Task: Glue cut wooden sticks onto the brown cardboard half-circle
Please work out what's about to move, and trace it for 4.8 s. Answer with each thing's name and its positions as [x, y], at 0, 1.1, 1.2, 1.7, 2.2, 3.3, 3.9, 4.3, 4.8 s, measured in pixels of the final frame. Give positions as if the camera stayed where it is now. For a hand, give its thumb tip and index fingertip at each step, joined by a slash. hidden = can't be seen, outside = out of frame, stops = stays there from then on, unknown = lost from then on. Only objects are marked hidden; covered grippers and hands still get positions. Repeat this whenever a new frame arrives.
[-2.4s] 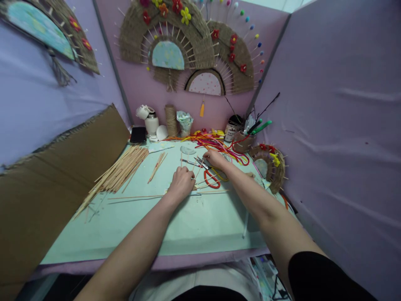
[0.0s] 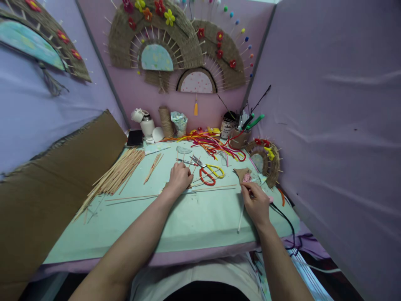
short cut wooden stick: [200, 179] [200, 179] [200, 179] [200, 179] [200, 179] [201, 173] [201, 171] stops

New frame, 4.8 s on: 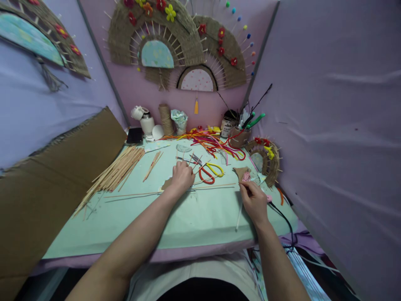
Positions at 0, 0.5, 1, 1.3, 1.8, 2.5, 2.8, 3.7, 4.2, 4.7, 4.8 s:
left hand: [193, 173]/[192, 175] [187, 166]/[186, 169] [194, 174]/[193, 176] [193, 173]/[193, 175] [193, 173]/[192, 175] [198, 179]/[197, 181] [197, 178]/[197, 181] [195, 171]/[194, 174] [195, 176]/[194, 178] stops

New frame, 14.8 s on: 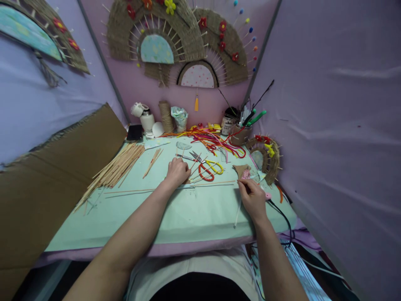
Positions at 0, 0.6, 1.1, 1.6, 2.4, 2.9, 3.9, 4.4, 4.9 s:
left hand: [189, 169]/[187, 172] [187, 168]/[186, 171] [189, 168]/[186, 172] [181, 162]/[180, 165] stops

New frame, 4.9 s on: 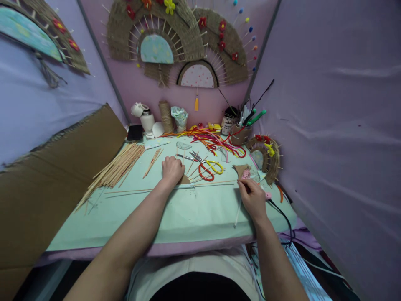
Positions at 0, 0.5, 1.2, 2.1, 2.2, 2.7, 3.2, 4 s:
right hand: [240, 182]/[237, 183] [240, 182]/[237, 183] [241, 182]/[238, 181] [190, 164]/[188, 166] [189, 164]/[188, 166] [188, 163]/[188, 166] [188, 163]/[189, 165] [191, 165]/[188, 166]

